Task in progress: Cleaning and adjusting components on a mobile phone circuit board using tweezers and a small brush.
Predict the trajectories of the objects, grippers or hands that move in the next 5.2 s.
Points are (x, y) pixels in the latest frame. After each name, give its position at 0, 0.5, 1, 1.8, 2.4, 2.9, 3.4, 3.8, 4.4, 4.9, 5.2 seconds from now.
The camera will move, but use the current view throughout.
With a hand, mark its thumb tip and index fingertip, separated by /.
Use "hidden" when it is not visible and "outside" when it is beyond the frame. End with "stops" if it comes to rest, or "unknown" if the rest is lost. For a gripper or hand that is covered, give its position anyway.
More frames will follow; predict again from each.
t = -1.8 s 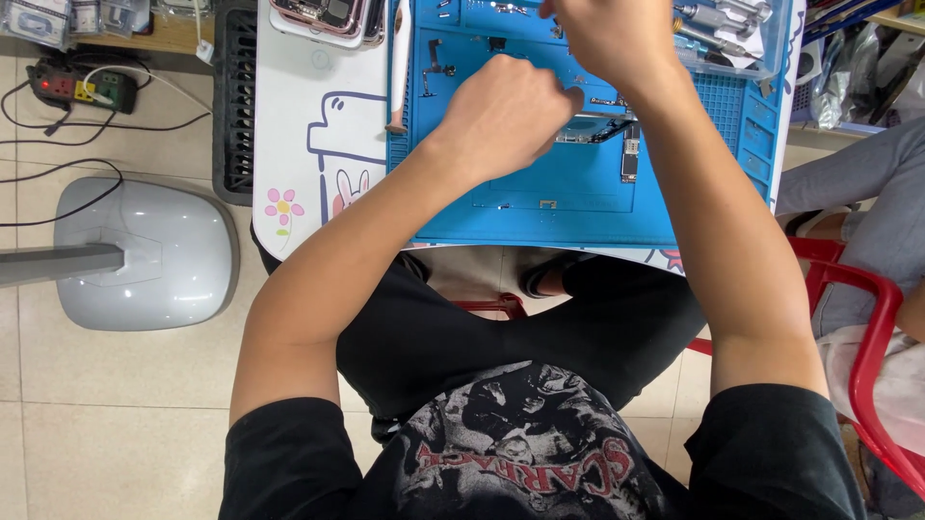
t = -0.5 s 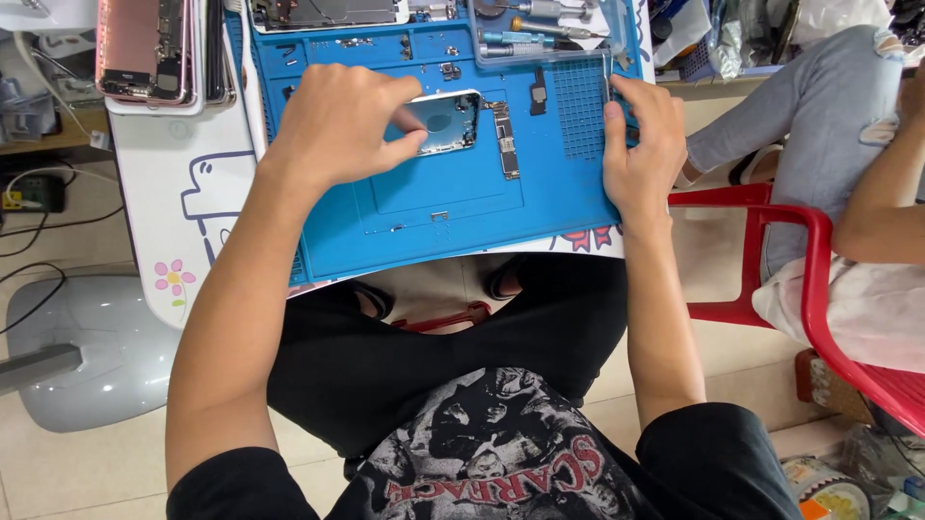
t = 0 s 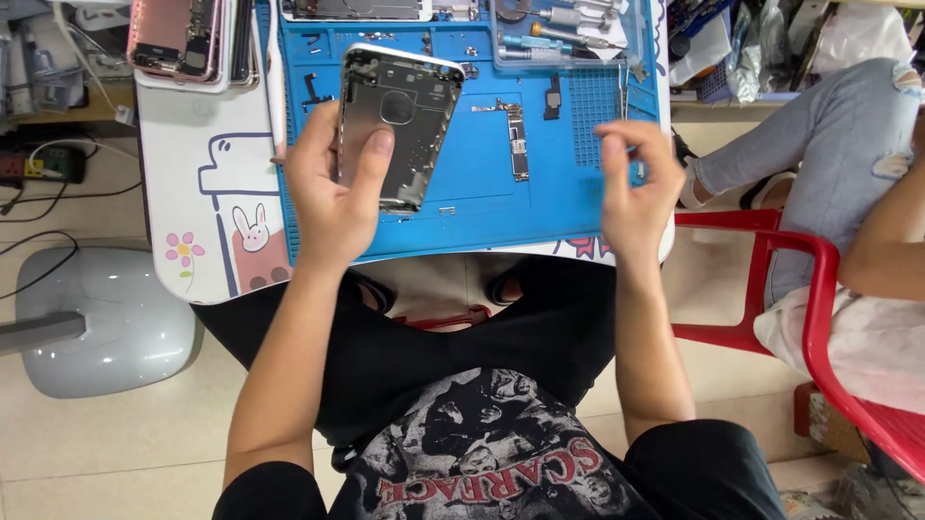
silver phone back housing: (396, 127) (451, 189) (443, 127) (450, 123) (447, 121) (447, 122) (423, 121) (420, 122) (416, 122) stops
silver precision screwdriver: hidden hidden hidden hidden (562, 17) (509, 57) (441, 109) stops
left hand: (383, 132)/(378, 125) (381, 196)/(364, 176) (380, 118)/(377, 69) (412, 137)/(408, 92) (416, 141)/(408, 90) (410, 140)/(409, 98) stops
right hand: (611, 135)/(596, 133) (501, 189)/(503, 189) (486, 111)/(491, 108) (581, 14)/(604, 15) (587, 13)/(597, 14) unknown

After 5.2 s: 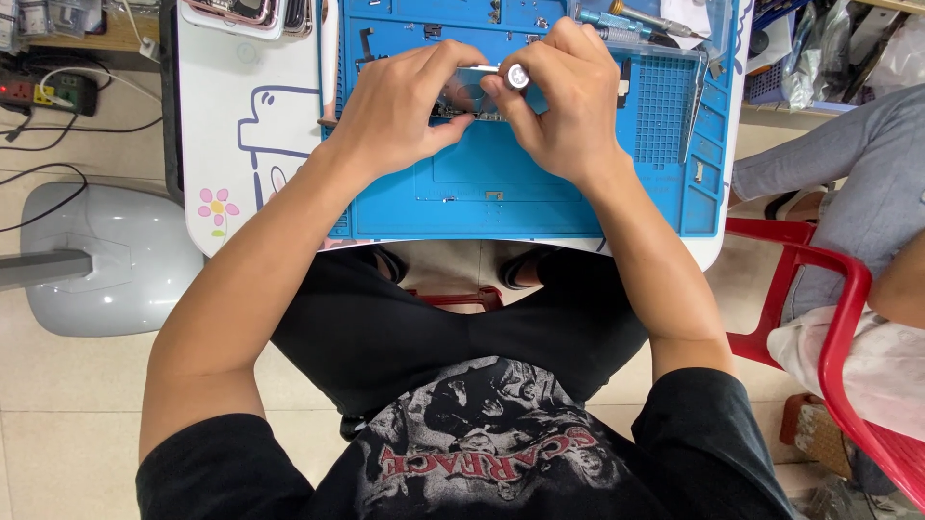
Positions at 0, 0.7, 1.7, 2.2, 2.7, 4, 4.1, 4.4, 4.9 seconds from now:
right hand: (490, 74)/(510, 79) (489, 74)/(509, 79) (495, 65)/(480, 34) (490, 74)/(475, 39) (493, 71)/(481, 36) (503, 67)/(495, 24) (513, 67)/(493, 26) (504, 73)/(491, 27) (506, 67)/(496, 27)

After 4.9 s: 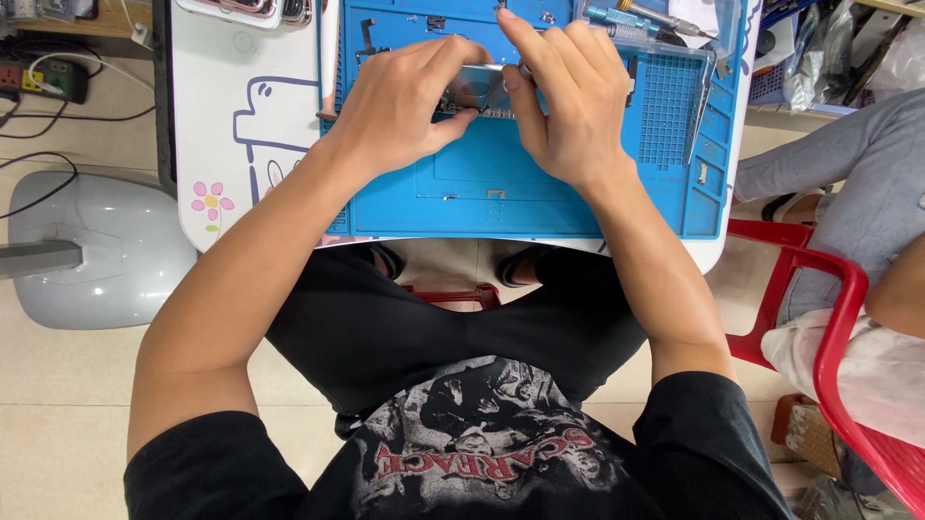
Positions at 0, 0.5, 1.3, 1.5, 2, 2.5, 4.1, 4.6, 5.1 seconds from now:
silver phone back housing: (490, 90) (495, 89) (495, 90) (495, 90) (496, 90) (489, 90) (521, 95) stops

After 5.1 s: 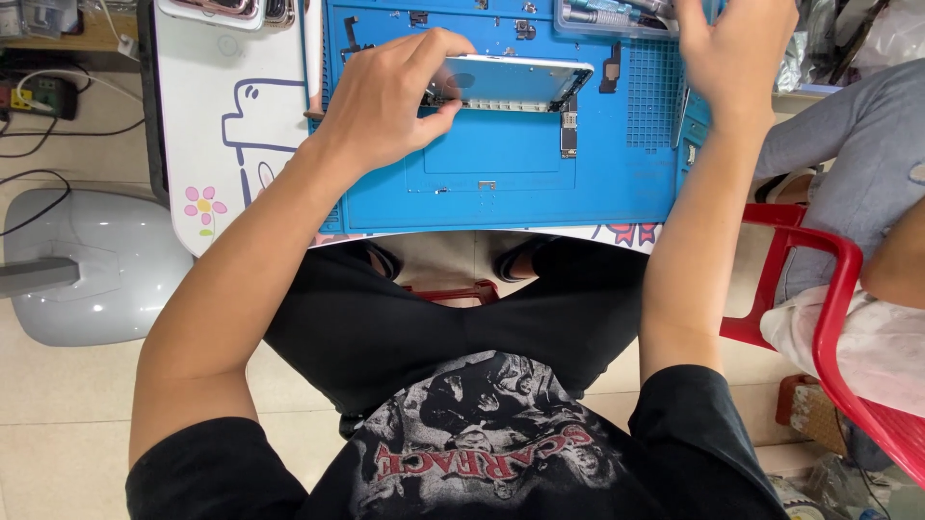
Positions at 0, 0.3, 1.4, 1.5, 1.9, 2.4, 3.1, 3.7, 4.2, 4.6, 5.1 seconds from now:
curved metal tweezers: (679, 113) (679, 113) (537, 111) (526, 115) (515, 112) (514, 111) (518, 108) (523, 109) (520, 106) (520, 107) (562, 118)
right hand: outside (680, 64)/(701, 49) (513, 104)/(510, 111) (505, 106)/(503, 115) (497, 105)/(495, 115) (496, 104)/(495, 113) (497, 104)/(491, 118) (503, 103)/(496, 118) (498, 100)/(490, 120) (498, 101)/(490, 121) (534, 110)/(519, 125)

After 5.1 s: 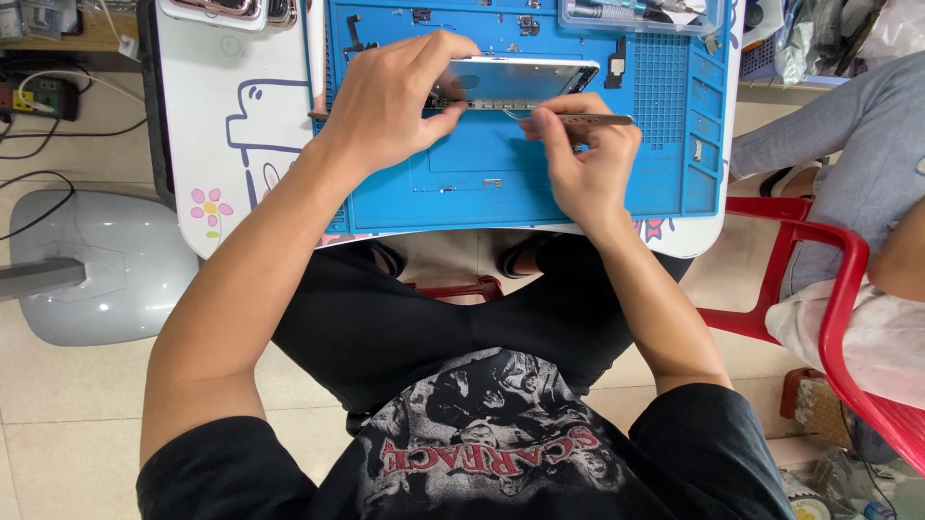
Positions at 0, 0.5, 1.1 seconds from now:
curved metal tweezers: (571, 118) (717, 126) (703, 121)
right hand: (542, 109)/(526, 124) (694, 106)/(688, 113) (679, 101)/(667, 117)

